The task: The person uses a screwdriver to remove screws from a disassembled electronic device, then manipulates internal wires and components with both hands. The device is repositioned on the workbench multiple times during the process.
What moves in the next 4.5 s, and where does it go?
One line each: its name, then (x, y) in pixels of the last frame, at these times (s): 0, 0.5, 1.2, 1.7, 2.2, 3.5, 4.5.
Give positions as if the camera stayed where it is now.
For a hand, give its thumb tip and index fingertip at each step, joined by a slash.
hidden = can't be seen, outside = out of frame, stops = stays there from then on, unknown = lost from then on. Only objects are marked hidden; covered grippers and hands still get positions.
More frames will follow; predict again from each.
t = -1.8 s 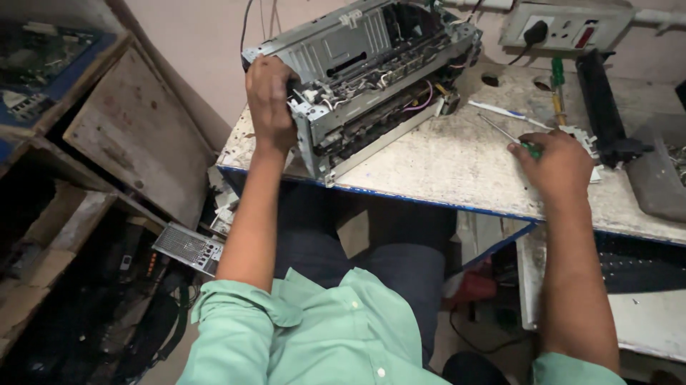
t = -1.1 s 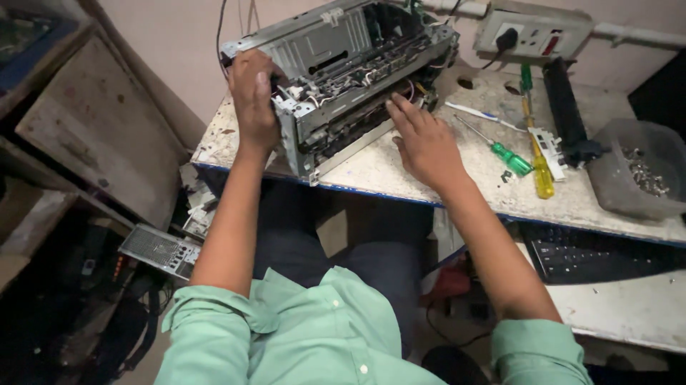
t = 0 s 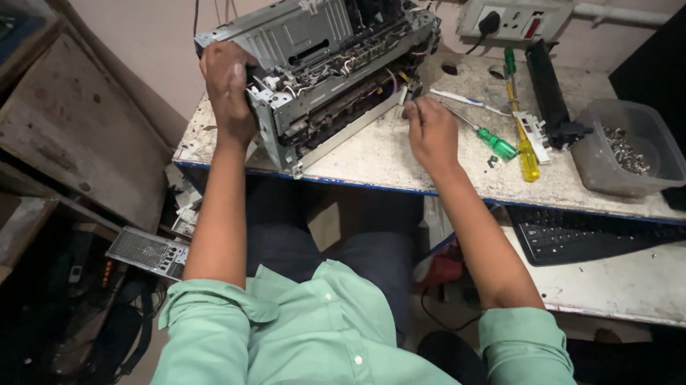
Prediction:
disassembled printer chassis: (324, 77) (323, 80) (336, 91) (339, 99) (347, 123) (374, 94) (378, 89)
yellow wire bundle: (405, 77) (405, 77) (405, 77) (405, 77) (405, 77) (415, 95) hidden
left hand: (241, 48)/(257, 49) (242, 44)/(257, 47) outside/(233, 9) (287, 93)/(265, 59) (286, 74)/(264, 42) (326, 18)/(324, 4) (332, 20)/(321, 22)
right hand: (402, 97)/(409, 97) (400, 35)/outside (425, 123)/(443, 96) (438, 120)/(457, 127) (493, 131)/(503, 151) (388, 104)/(370, 96) (392, 119)/(398, 102)

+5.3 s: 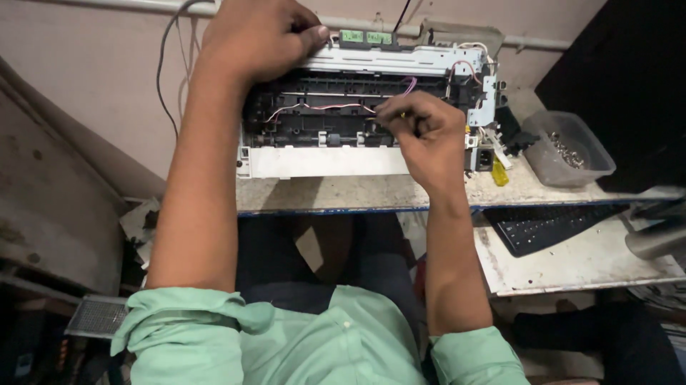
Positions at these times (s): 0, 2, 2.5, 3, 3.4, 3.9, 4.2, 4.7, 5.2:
yellow wire bundle: hidden (424, 106) (410, 107) (424, 107) (411, 110) hidden hidden hidden (401, 122)
left hand: (322, 36)/(312, 27) (329, 34)/(312, 25) (320, 30)/(294, 32) (315, 30)/(299, 25) (322, 36)/(309, 29) (318, 35)/(305, 31) stops
right hand: (390, 123)/(385, 115) (434, 114)/(447, 123) (419, 126)/(420, 112) (416, 129)/(400, 117) (407, 116)/(405, 122) (410, 121)/(404, 114) (411, 118)/(401, 111) (412, 120)/(398, 110) (415, 114)/(416, 109)

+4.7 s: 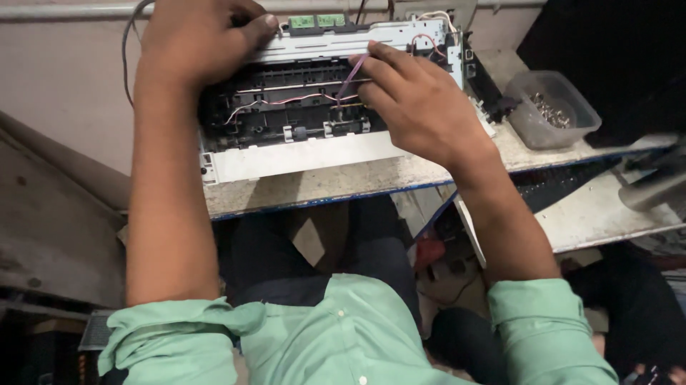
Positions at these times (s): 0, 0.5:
right hand: (383, 98)/(368, 89) (385, 92)/(384, 86)

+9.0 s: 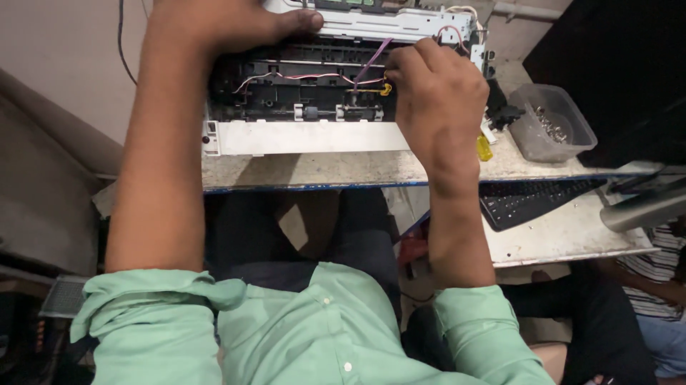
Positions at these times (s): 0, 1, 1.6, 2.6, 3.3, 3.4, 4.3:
yellow wire bundle: (387, 88) (389, 75) (414, 75) (408, 81) (389, 81) stops
right hand: (396, 71)/(397, 69) (396, 101)/(393, 91) (393, 95)/(390, 89) (397, 89)/(405, 70) (408, 93)/(400, 80) (404, 92)/(399, 76) (401, 99)/(401, 91)

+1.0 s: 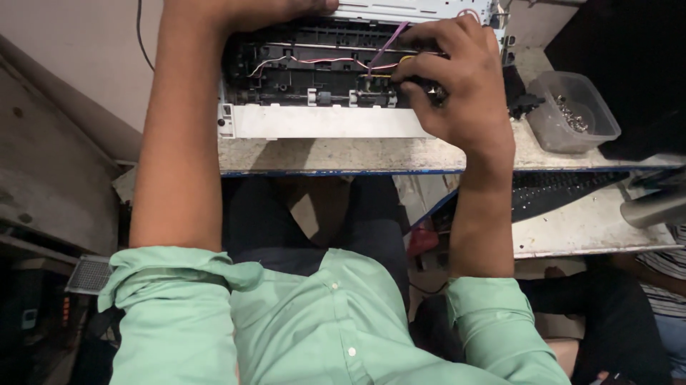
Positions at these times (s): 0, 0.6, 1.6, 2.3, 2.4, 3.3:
yellow wire bundle: (405, 60) (431, 60) (425, 66) (405, 67) stops
right hand: (412, 87)/(408, 77) (408, 81)/(406, 75) (413, 75)/(421, 55) (423, 79)/(417, 65) (420, 77)/(415, 61) (417, 85)/(417, 77)

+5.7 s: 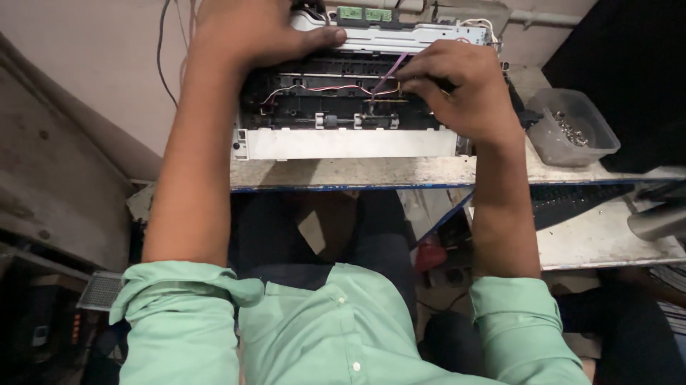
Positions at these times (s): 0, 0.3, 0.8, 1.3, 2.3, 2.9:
yellow wire bundle: (401, 86) (399, 89) (442, 62) (437, 109) (461, 95) (526, 115)
right hand: (409, 82)/(407, 75) (405, 87)/(402, 81) (440, 57)/(444, 58) (459, 132)/(452, 113) (444, 85)/(452, 84) (519, 113)/(509, 104)

